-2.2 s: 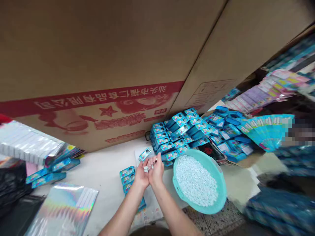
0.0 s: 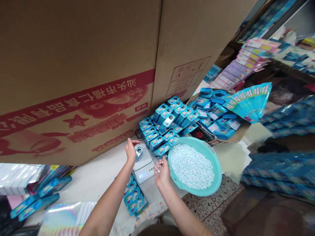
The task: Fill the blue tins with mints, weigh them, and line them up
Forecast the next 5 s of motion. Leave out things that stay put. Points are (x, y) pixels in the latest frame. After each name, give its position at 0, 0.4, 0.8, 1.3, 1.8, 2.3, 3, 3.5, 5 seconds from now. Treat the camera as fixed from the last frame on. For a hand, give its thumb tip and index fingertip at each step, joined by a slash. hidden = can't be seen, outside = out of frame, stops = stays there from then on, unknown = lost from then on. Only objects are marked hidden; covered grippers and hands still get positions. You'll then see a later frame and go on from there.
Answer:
blue mint tin: (139, 153) (139, 153) (139, 153) (137, 154) (136, 152) (135, 151) (145, 226) (141, 209) (135, 218)
handful of white mints: (159, 168) (159, 169) (160, 173) (181, 178) (189, 177) (197, 181) (204, 196) (207, 196) hidden
left hand: (129, 138)/(139, 143) (113, 170)/(120, 169) (121, 178)/(124, 177) (137, 160)/(131, 154) (140, 156)/(136, 153) (140, 156)/(134, 152) outside/(144, 233) (140, 232)/(140, 219) (135, 233)/(123, 214)
right hand: (164, 155)/(161, 164) (164, 155)/(160, 164) (165, 158)/(162, 166) (185, 165)/(182, 172) (190, 165)/(187, 166) (197, 168)/(194, 169) (203, 183)/(200, 183) (205, 183)/(202, 183) (131, 224)/(130, 211)

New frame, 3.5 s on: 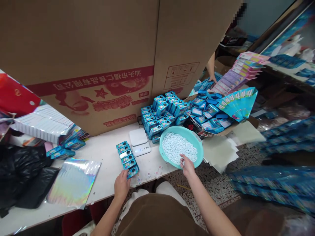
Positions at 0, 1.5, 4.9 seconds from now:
blue mint tin: (132, 172) (125, 177) (106, 167)
left hand: (127, 178)/(129, 171) (124, 182)/(118, 170) (60, 144)/(65, 146)
right hand: (182, 154)/(180, 155) (122, 172)/(123, 168) (118, 169)/(121, 175)

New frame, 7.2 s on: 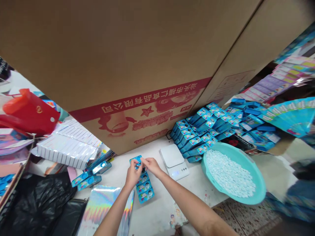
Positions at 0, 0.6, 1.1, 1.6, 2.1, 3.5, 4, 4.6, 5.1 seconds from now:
handful of round blue caps: hidden (130, 175) (129, 194) (133, 190) (129, 187) (126, 187) (128, 191) (130, 196) (136, 193)
left hand: (142, 164)/(139, 164) (138, 168)/(134, 172) (129, 180)/(128, 184) (133, 180)/(133, 185) (125, 178)/(128, 186) (123, 178)/(126, 186) (135, 176)/(138, 183) (135, 190)/(134, 188) (139, 193)/(140, 188)
right hand: (141, 159)/(142, 166) (143, 164)/(141, 164) (142, 164)/(143, 164) (139, 180)/(140, 177) (144, 179)/(143, 178) (144, 173)/(147, 167) (138, 183)/(139, 182) (147, 180)/(148, 174) (147, 178)/(149, 175)

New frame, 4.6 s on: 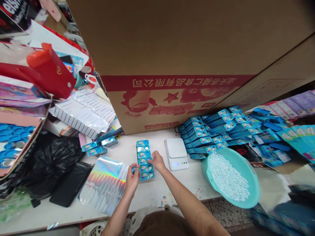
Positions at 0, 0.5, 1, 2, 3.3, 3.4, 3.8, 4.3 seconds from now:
handful of round blue caps: (133, 170) (139, 169) (145, 168) (139, 180) hidden hidden (137, 179) hidden
left hand: (139, 166)/(138, 165) (143, 170)/(144, 166) (153, 168)/(149, 167) (145, 177)/(143, 176) (153, 176)/(153, 169) (153, 176)/(154, 169) (138, 178)/(141, 176) (118, 177)/(113, 169)
right hand: (149, 161)/(151, 157) (149, 160)/(151, 157) (156, 157)/(158, 161) (148, 168)/(152, 165) (156, 167)/(156, 171) (155, 170)/(156, 173) (151, 174)/(153, 172) (151, 176)/(152, 174)

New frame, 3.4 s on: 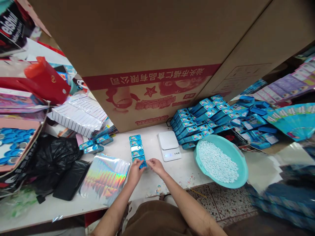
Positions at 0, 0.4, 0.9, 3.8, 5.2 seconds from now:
fanned stack of flat teal cartons: (293, 121) (293, 121) hidden hidden (247, 124)
left hand: (145, 166)/(145, 161) (130, 169)/(133, 167) (113, 170)/(108, 164) unknown
right hand: (146, 161)/(148, 164) (143, 165)/(145, 163) (143, 167)/(145, 166) unknown

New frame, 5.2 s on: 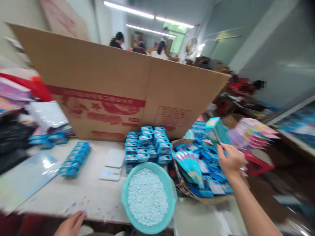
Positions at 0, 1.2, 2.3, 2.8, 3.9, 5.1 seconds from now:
teal display carton: (217, 133) (40, 163) (74, 190) (74, 192) (78, 192) (81, 190)
bunch of blue mint tins: (42, 141) (42, 141) (33, 150) (82, 174) (81, 171) (81, 171)
blue mint tin: (58, 138) (58, 138) (58, 138) (58, 138) (58, 138) (49, 174)
right hand: (218, 146)/(217, 146) (47, 165)/(42, 169) (79, 195)/(76, 194) (81, 192)/(87, 188) (80, 201)/(85, 200) (80, 205)/(83, 207)

